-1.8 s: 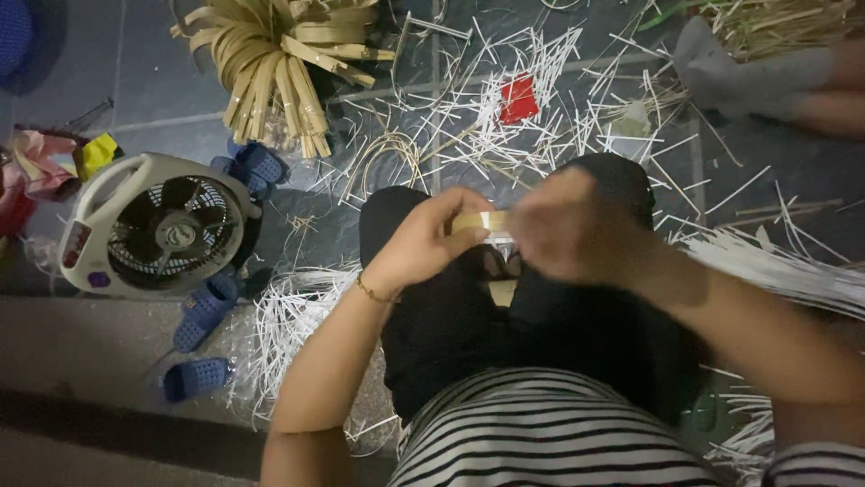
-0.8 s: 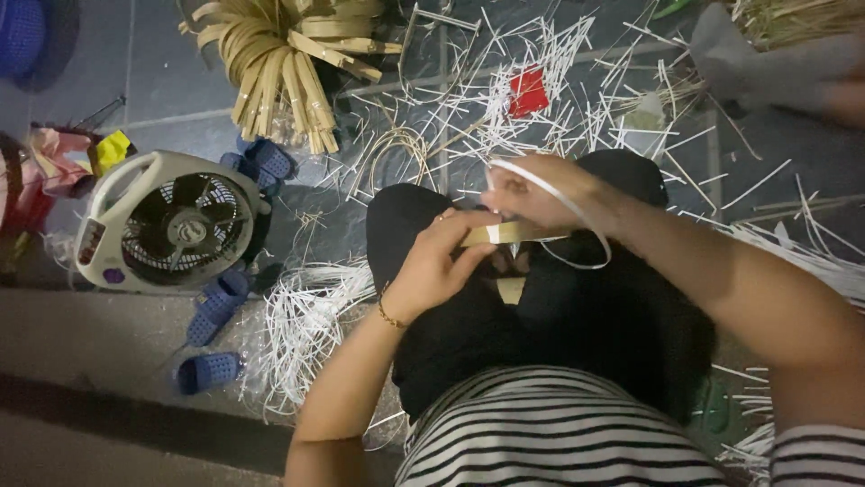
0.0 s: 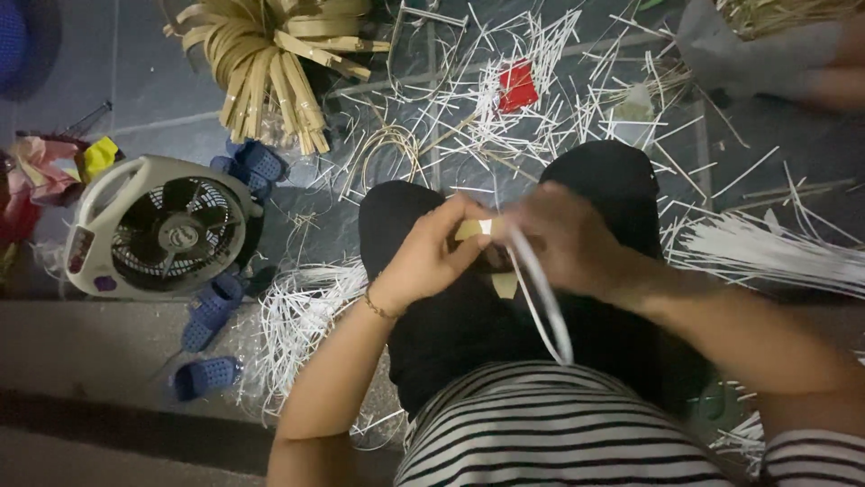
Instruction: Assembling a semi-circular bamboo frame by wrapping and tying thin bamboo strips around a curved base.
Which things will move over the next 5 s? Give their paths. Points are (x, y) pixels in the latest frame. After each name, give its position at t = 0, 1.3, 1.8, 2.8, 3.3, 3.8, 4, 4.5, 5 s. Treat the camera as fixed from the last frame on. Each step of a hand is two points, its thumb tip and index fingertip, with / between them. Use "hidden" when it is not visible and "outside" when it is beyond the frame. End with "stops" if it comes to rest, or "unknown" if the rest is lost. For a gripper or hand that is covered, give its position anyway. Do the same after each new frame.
semi-circular bamboo frame with white crossbars: (489, 230) (506, 234) (501, 229) (508, 231) (507, 229) (509, 228) (508, 227) (492, 224) (506, 226)
thin white binding strip: (538, 284) (503, 250) (503, 237) (505, 228) (523, 293) (457, 182) (449, 178) (498, 225) (576, 266)
right hand: (499, 260)/(496, 250) (500, 189)/(507, 190) (527, 250)/(529, 245) (540, 165)/(548, 168) (525, 278)/(514, 269) (452, 194)/(464, 192) (448, 196)/(466, 193) (497, 263)/(496, 253) (525, 241)/(521, 232)

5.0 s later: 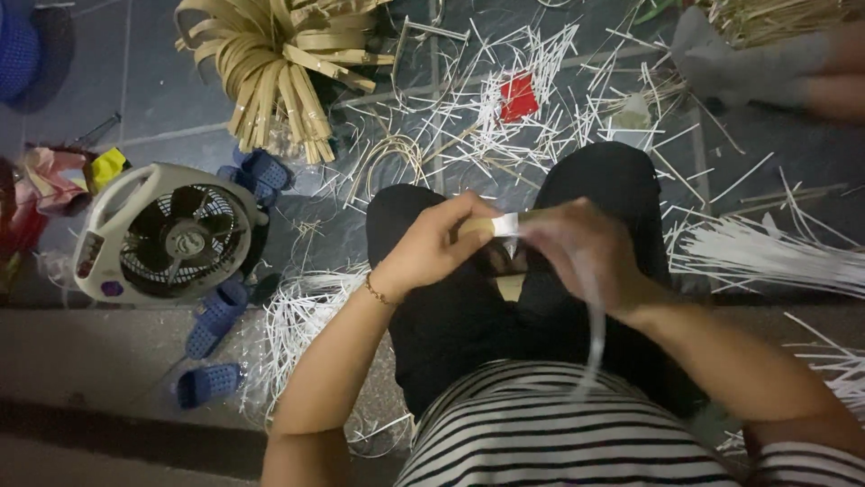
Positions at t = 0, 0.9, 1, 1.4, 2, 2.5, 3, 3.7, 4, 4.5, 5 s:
thin white binding strip: (574, 264) (495, 228) (500, 233) (532, 307) (528, 186) (524, 171) (516, 174) (494, 171) (485, 206) (544, 311) (494, 224)
left hand: (487, 240)/(496, 220) (494, 235)/(499, 217) (494, 235)/(498, 220) (500, 242)/(502, 220) (509, 224)/(487, 202) (519, 231)/(484, 202) (517, 230)/(483, 200) (508, 214)/(477, 196) (494, 214)/(477, 186) (478, 212)/(467, 186) (501, 211)/(488, 183)
right hand: (524, 240)/(520, 232) (520, 262)/(519, 255) (510, 274)/(501, 259) (511, 232)/(505, 217) (515, 199)/(497, 182) (502, 201)/(498, 189) (502, 203)/(500, 193) (504, 202)/(497, 168) (521, 257)/(526, 245) (567, 275)/(556, 262) (507, 268)/(503, 252)

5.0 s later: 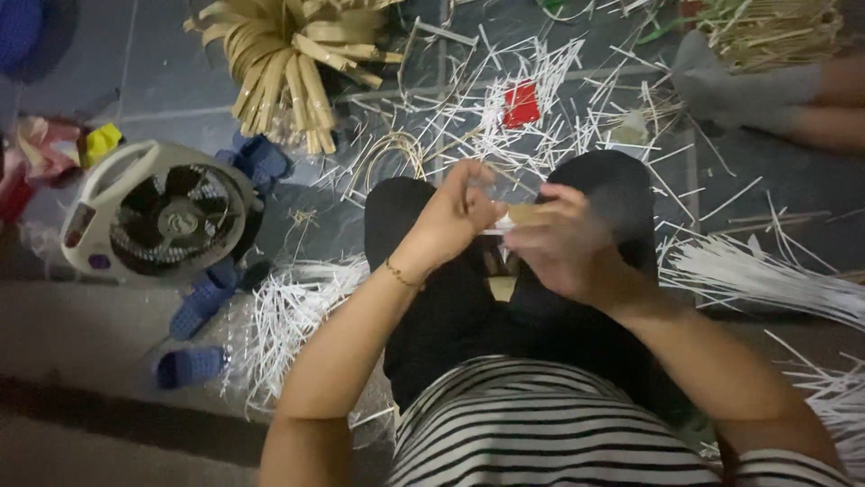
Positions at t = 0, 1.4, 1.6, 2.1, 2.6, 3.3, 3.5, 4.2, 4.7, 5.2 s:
semi-circular bamboo frame with white crossbars: (514, 216) (509, 227) (515, 224) (512, 193) (549, 205) (568, 232) (569, 232) (608, 255) (604, 242) (546, 206)
thin white binding strip: (500, 225) (608, 200) (608, 212) (412, 118) (513, 183) (514, 182) (512, 182) (501, 233) stops
left hand: (505, 213)/(495, 186) (495, 249)/(496, 219) (484, 239)/(488, 211) (430, 189)/(431, 175) (465, 220)/(468, 214) (473, 225)/(477, 218) (476, 227)/(479, 222) (492, 231)/(493, 223) (498, 235)/(497, 230) (496, 232)/(499, 228)
right hand: (510, 268)/(508, 252) (576, 234)/(559, 250) (556, 252)/(552, 261) (526, 228)/(518, 221) (576, 181)/(579, 194) (556, 195)/(547, 198) (530, 217)/(523, 216) (508, 250)/(508, 240) (511, 247)/(506, 232) (532, 232)/(530, 206)

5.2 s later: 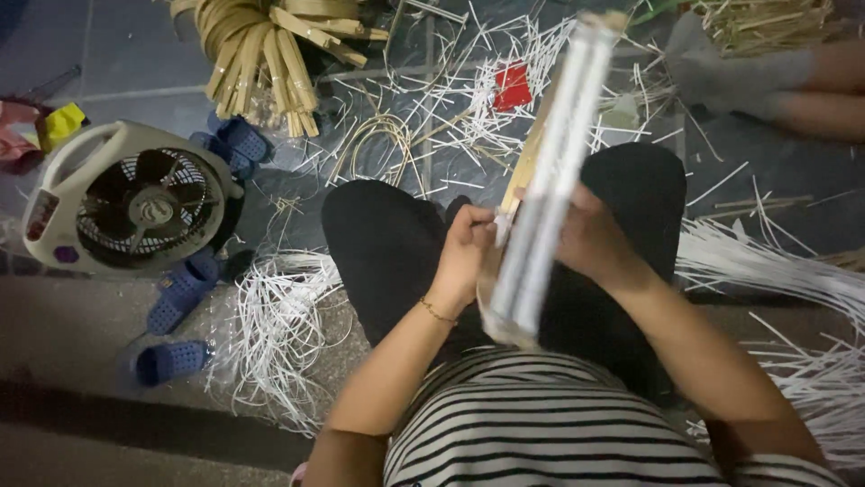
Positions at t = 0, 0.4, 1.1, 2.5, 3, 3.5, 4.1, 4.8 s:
semi-circular bamboo frame with white crossbars: (541, 196) (499, 167) (513, 183) (587, 224) (535, 197) (527, 194) (551, 199) (581, 194)
thin white binding strip: (501, 226) (507, 226) (523, 230) (519, 228) (527, 231) (534, 235) (582, 233) (640, 230)
left hand: (490, 225)/(492, 220) (495, 222)/(503, 227) (505, 217)/(522, 226) (502, 216)/(522, 223) (501, 221)/(518, 228) (507, 219)/(538, 231) (571, 231)/(580, 251) (580, 230)/(605, 249)
right hand: (528, 225)/(526, 199) (536, 225)/(532, 216) (522, 198)/(533, 196) (518, 251)/(513, 237) (539, 213)/(544, 208) (546, 206)/(557, 207) (599, 215)/(598, 222) (667, 379)/(691, 350)

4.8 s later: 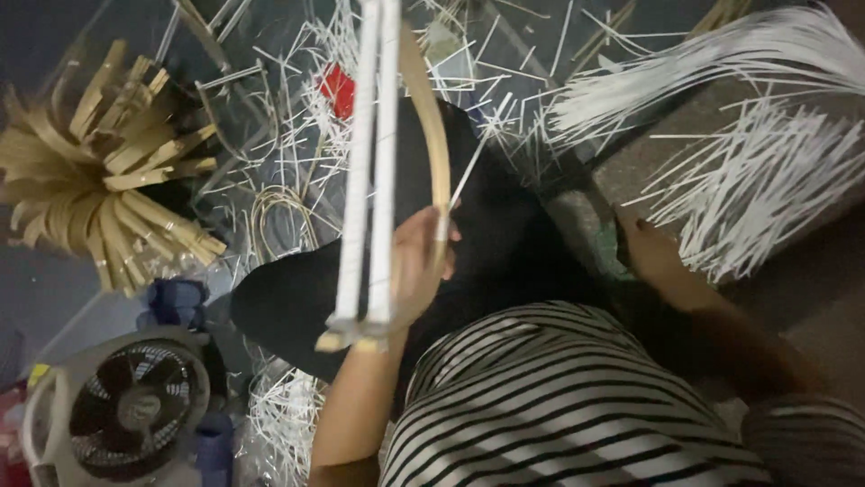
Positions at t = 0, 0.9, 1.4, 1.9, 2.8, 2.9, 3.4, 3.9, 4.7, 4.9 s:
semi-circular bamboo frame with white crossbars: (399, 183) (330, 148) (333, 198) (329, 221) (340, 214) (343, 214) (358, 221) (351, 238) (327, 288) (326, 288)
thin white binding strip: (466, 176) (440, 219) (286, 242) (259, 262) (280, 257) (283, 258) (312, 262) (308, 279) (300, 309) (298, 309)
thin white binding strip: hidden hidden hidden hidden hidden hidden hidden (626, 153) (410, 349) (415, 352)
green-handled scissors: (608, 237) (552, 219) (613, 243) (613, 243) (613, 243) (613, 243) (613, 243) hidden hidden hidden
left hand: (418, 213)/(455, 210) (440, 211)/(422, 174) (306, 240)/(296, 240) (289, 260)/(275, 244) (298, 256)/(289, 255) (300, 261)/(292, 261) (329, 261)/(310, 262) (284, 261)/(287, 254) (333, 307)/(320, 293) (334, 304)/(322, 286)
right hand: (618, 252)/(619, 215) (565, 232)/(579, 229) (666, 221)/(664, 223) (731, 228)/(732, 245) (640, 240)/(654, 257) (648, 236)/(656, 241) (648, 228)/(664, 234) (635, 153)/(624, 150) (365, 309)/(358, 313) (363, 298)/(349, 304)

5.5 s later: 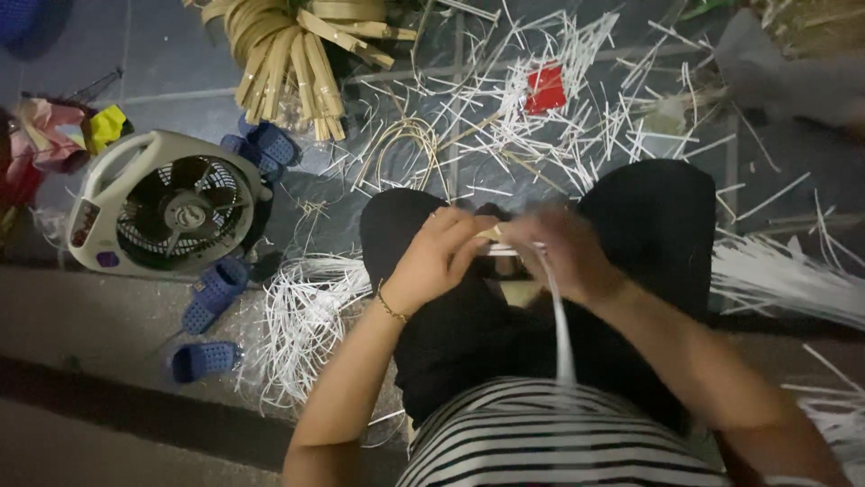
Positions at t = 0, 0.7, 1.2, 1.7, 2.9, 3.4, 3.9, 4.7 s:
semi-circular bamboo frame with white crossbars: (497, 241) (494, 231) (505, 226) (503, 234) (505, 230) (507, 219) (505, 234) (571, 204)
thin white binding strip: (560, 318) (483, 258) (530, 319) (482, 153) (490, 158) (511, 288) (492, 181) (499, 217)
left hand: (483, 246)/(492, 226) (463, 224)/(465, 231) (478, 238)/(484, 234) (491, 254)/(486, 231) (491, 248)/(493, 216) (483, 233)/(487, 216) (486, 247)/(489, 213) (469, 216)/(487, 219)
right hand: (511, 251)/(510, 235) (506, 205)/(510, 206) (486, 285)/(490, 269) (480, 193)/(496, 200) (484, 198)/(499, 209) (498, 270)/(492, 261) (484, 202)/(505, 212) (519, 242)/(511, 241)

